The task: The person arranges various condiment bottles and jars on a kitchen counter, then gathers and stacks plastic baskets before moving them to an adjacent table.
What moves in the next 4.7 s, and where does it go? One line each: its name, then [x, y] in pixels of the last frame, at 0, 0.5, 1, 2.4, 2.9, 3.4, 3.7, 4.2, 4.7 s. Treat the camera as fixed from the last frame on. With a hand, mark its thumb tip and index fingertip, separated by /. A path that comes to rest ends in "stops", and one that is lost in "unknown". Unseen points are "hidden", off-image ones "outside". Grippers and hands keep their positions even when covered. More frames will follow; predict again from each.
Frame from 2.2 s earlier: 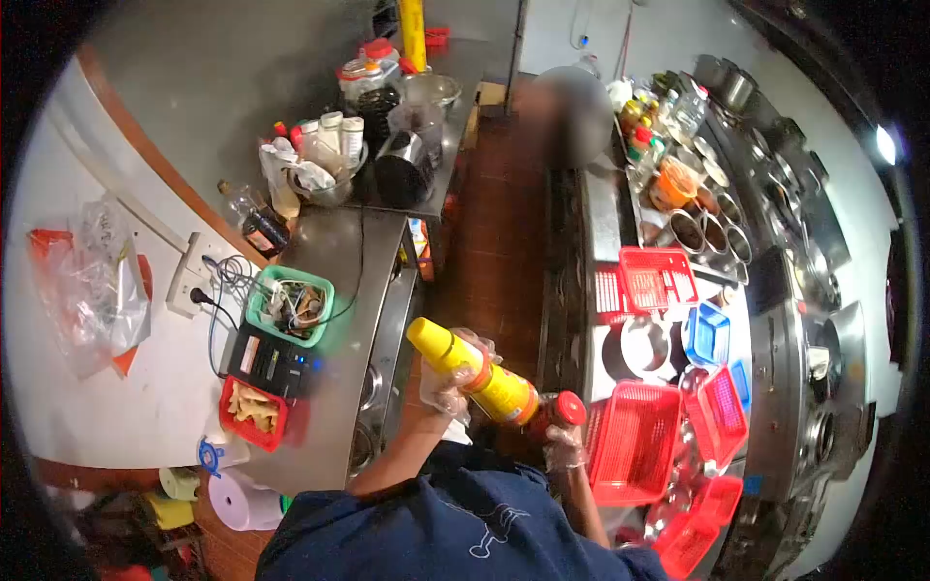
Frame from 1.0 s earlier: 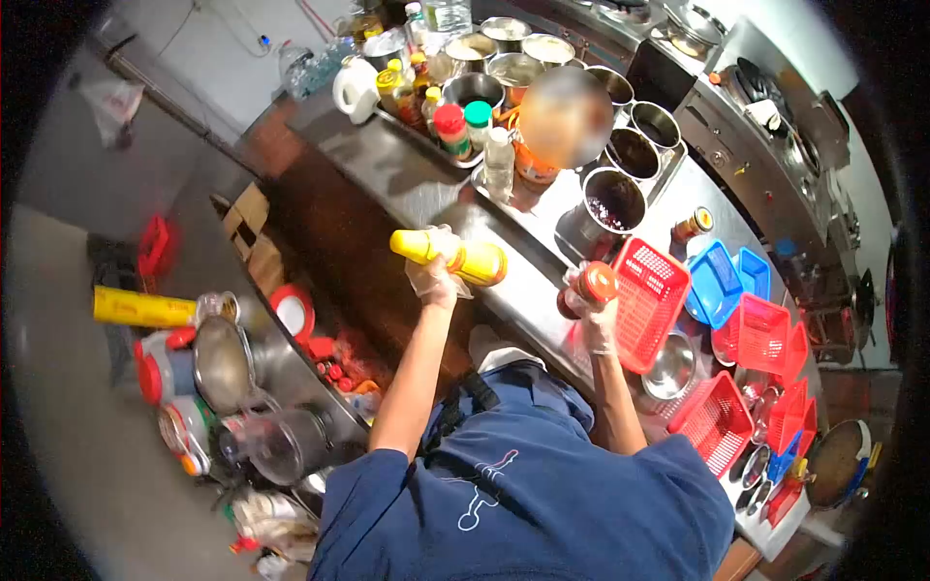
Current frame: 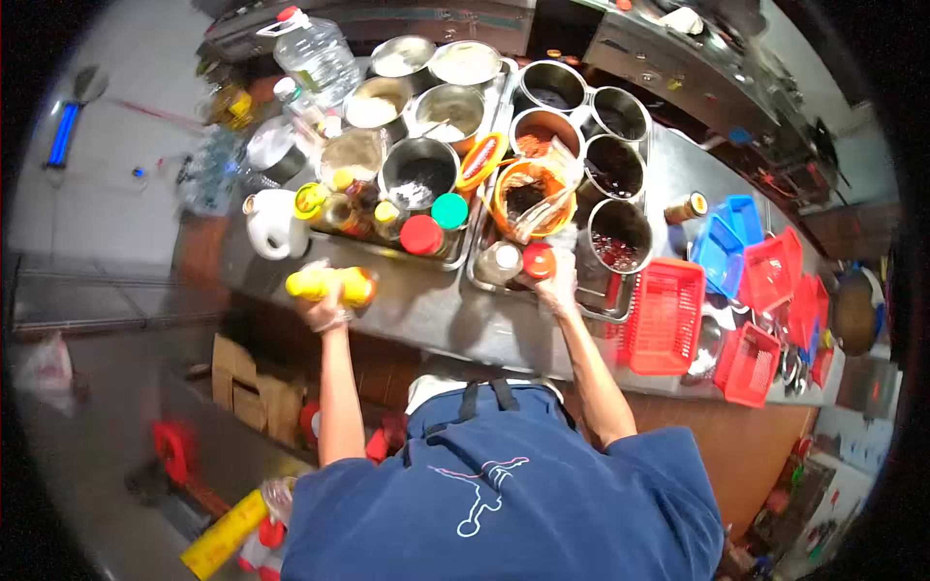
yellow squeeze bottle: [331, 285] [310, 266] hidden hidden hidden hidden hidden hidden [316, 269]
left hand: [339, 279]/[316, 267] [362, 226]/[352, 207] [551, 313]/[561, 304] [691, 406]/[688, 404] [694, 410]/[690, 403] [742, 451]/[734, 441] [767, 460]/[762, 451] [802, 401]/[802, 392] [826, 353]/[831, 329]
right hand: [519, 277]/[538, 248] [528, 290]/[572, 268] [591, 432]/[607, 429] [642, 543]/[637, 533] [634, 544]/[629, 535] [656, 517]/[651, 515] [720, 497]/[711, 498] [767, 466]/[761, 467] [797, 432]/[794, 432]

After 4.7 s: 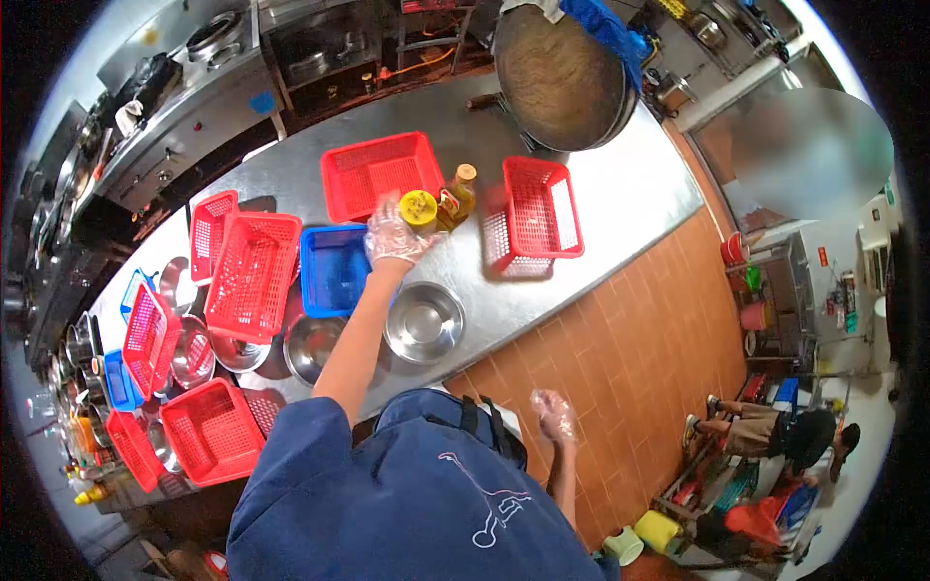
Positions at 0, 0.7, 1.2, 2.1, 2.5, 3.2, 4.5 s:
yellow-lidded jar: [418, 214] [433, 265] [434, 362] [388, 573] outside outside [149, 559]
oil bottle with yellow label: [455, 200] [455, 200] [461, 206] [338, 493] [292, 539] [168, 543] [97, 467]
left hand: [438, 236]/[393, 194] [460, 275]/[409, 248] [451, 386]/[389, 373] outside outside outside [144, 561]/[141, 561]
right hand: [532, 398]/[533, 397] [493, 236]/[500, 219] [452, 191]/[450, 182] [327, 501]/[322, 497] [276, 546]/[271, 539] [160, 547]/[156, 540] [86, 460]/[88, 456]

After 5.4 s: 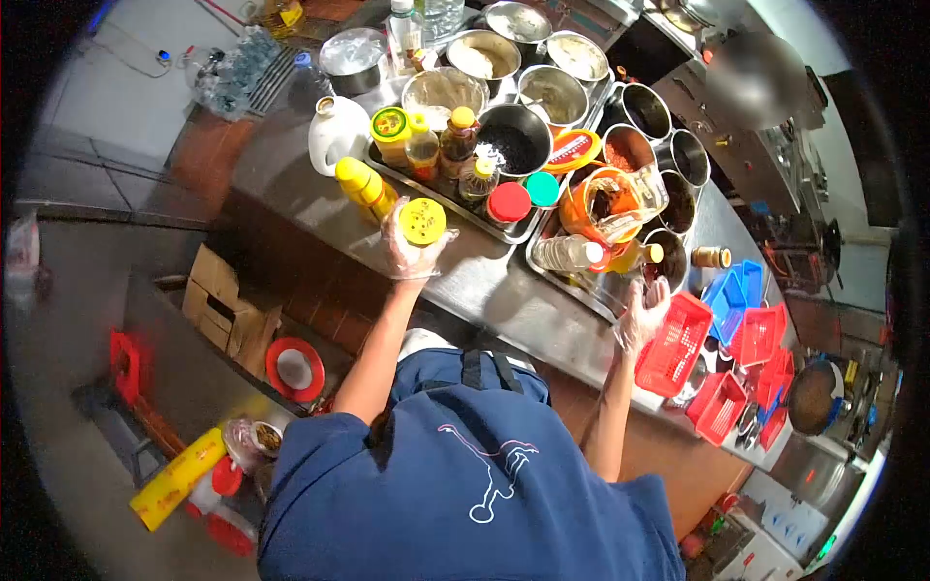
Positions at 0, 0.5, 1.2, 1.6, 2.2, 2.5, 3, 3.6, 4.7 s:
small dark sauce jar: [711, 257] [711, 257] [711, 257] [711, 257] [711, 257] [717, 264] [670, 316] [627, 293] [623, 293]
red slotted basket: [674, 343] [674, 343] [674, 343] [674, 343] [674, 343] [674, 343] [674, 343] [674, 343] [698, 379]
left hand: [451, 235]/[406, 201] [445, 235]/[390, 205] [595, 421]/[584, 414] [689, 368]/[691, 355] [727, 251]/[736, 240] [722, 278]/[720, 256] [684, 321]/[681, 301] [639, 300]/[635, 271] [698, 381]/[694, 373]
right hand: [637, 281]/[661, 280] [627, 335]/[648, 339] [637, 475]/[640, 475] [618, 494]/[617, 491] [641, 457]/[641, 455] [649, 449]/[648, 447] [665, 431]/[664, 427] [684, 409]/[673, 416] [687, 428]/[680, 433]

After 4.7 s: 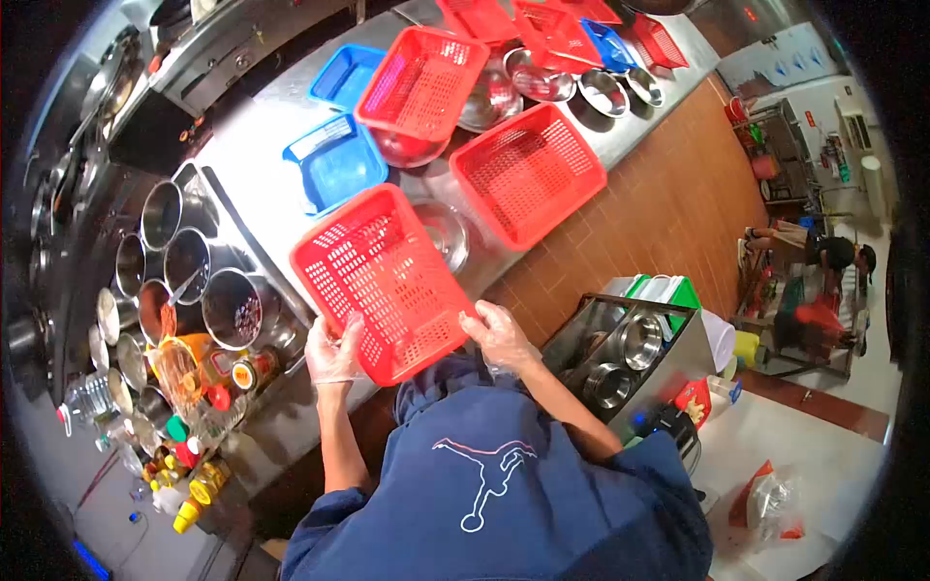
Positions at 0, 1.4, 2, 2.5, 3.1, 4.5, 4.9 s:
red slotted basket: [385, 282] [583, 36] [552, 30] hidden hidden hidden hidden
red perforated basket: [421, 83] [425, 82] [459, 54] [576, 16] [583, 26] hidden hidden
red fine-mesh basket: [586, 9] [586, 9] [586, 9] [586, 9] [586, 9] [567, 27] [570, 27]
left hand: [357, 319]/[349, 314] [416, 122]/[411, 153] [467, 102]/[457, 104] [595, 53]/[584, 53] [601, 54]/[601, 66] [491, 50]/[500, 63] [491, 25]/[490, 36]
right hand: [463, 319]/[473, 324] [631, 72]/[629, 71] [592, 39]/[601, 55] [587, 85]/[590, 83] [618, 27]/[611, 35] [589, 24]/[589, 35] [591, 29]/[595, 44]

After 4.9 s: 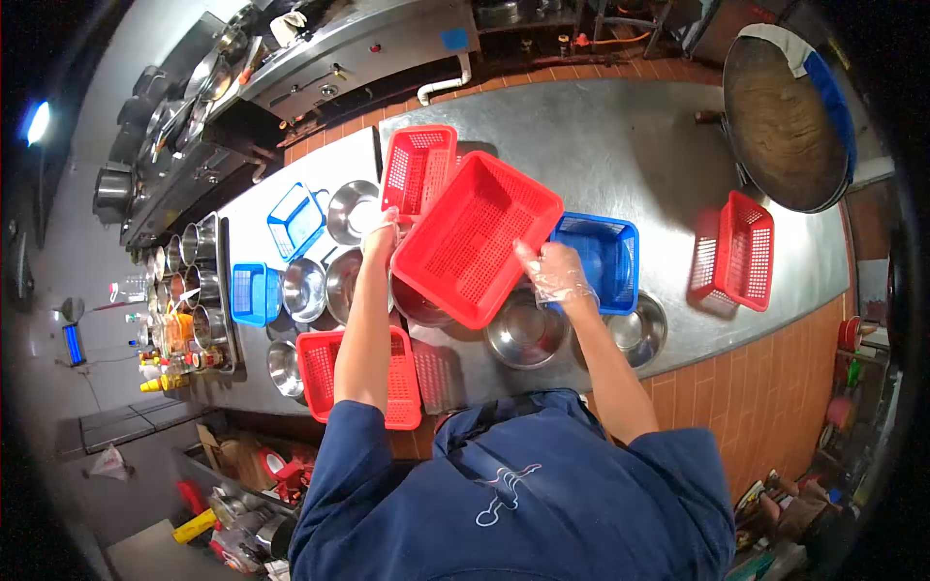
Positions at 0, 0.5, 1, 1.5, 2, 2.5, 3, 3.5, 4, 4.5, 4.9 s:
red fine-mesh basket: [477, 238] [478, 235] [486, 245] [474, 297] [467, 331] [434, 356] [375, 407] [347, 396] [369, 371] [373, 362] [373, 362]
small red basket: [418, 171] [402, 162] [400, 229] [468, 299] [456, 328] [416, 364] [348, 422] hidden hidden hidden hidden
small red basket: [745, 250] [745, 250] [745, 250] [745, 250] [745, 250] [744, 247] [482, 255] [332, 419] [366, 377] [372, 362] [372, 362]
left hand: [393, 206]/[400, 215] [376, 196]/[372, 198] [362, 281]/[357, 268] [403, 321]/[385, 316] [423, 357]/[420, 338] [395, 393]/[390, 375] [335, 445]/[332, 432] [328, 456]/[326, 452] [351, 414]/[356, 414] [308, 399]/[310, 420] [256, 319]/[270, 323]
right hand: [518, 244]/[536, 263] [500, 261]/[519, 260] [499, 276]/[525, 261] [520, 329]/[539, 299] [678, 302]/[678, 297] [725, 282]/[725, 282] [545, 331]/[548, 321] [389, 416]/[395, 414] [399, 397]/[415, 402] [477, 351]/[472, 357] [580, 314]/[572, 319]

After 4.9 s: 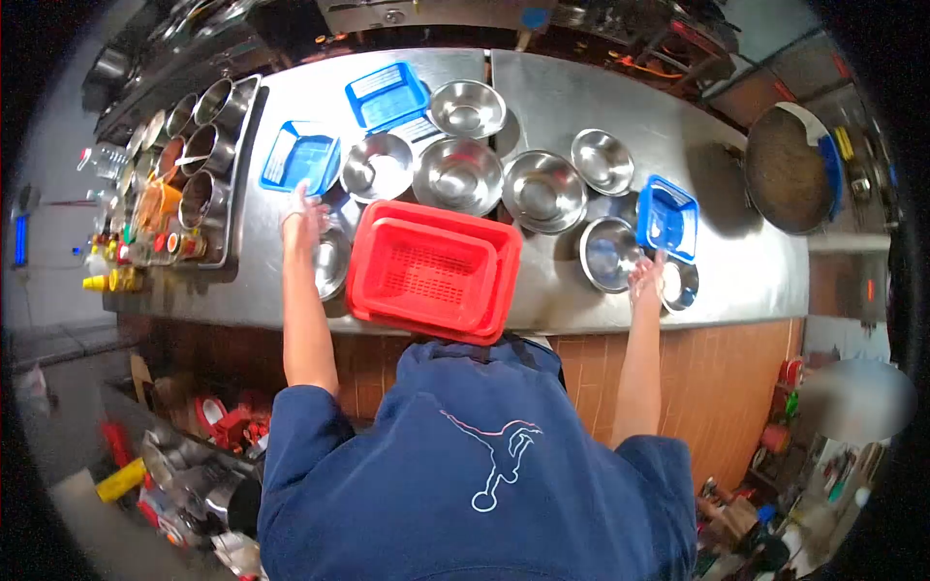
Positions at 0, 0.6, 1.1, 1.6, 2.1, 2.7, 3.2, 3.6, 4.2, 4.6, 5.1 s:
large red basket: [434, 273] [434, 273] [434, 273] [434, 273] [434, 273] [434, 273] [434, 273] [434, 273] [437, 262] [448, 259] [453, 349]
blue plastic basket: [667, 219] [668, 211] [425, 239] [423, 262] [427, 259] [427, 259] [427, 259] hidden hidden hidden hidden
blue plastic basket: [301, 158] [299, 155] [309, 159] [375, 211] [438, 261] [425, 253] [439, 265] hidden hidden hidden hidden
blue plastic basket: [387, 97] [387, 97] [387, 97] [387, 97] [387, 97] [387, 97] [374, 87] [428, 238] [439, 258] [451, 258] [450, 374]
left hand: [303, 185]/[316, 197] [307, 187]/[314, 189] [315, 197]/[323, 197] [322, 253]/[323, 254] [374, 286]/[361, 295] [360, 145]/[357, 151] [354, 118]/[352, 126] [361, 275]/[349, 278] [367, 260]/[338, 264] [379, 282]/[357, 284] [415, 432]/[396, 440]
right hand: [661, 250]/[644, 257] [667, 233]/[661, 235] [476, 256]/[492, 266] [469, 272]/[492, 273] [489, 235]/[496, 198] [464, 242]/[485, 198] [515, 254]/[515, 246] [505, 245]/[507, 237] [511, 248]/[502, 250] [515, 256]/[501, 245] [497, 320]/[483, 314]

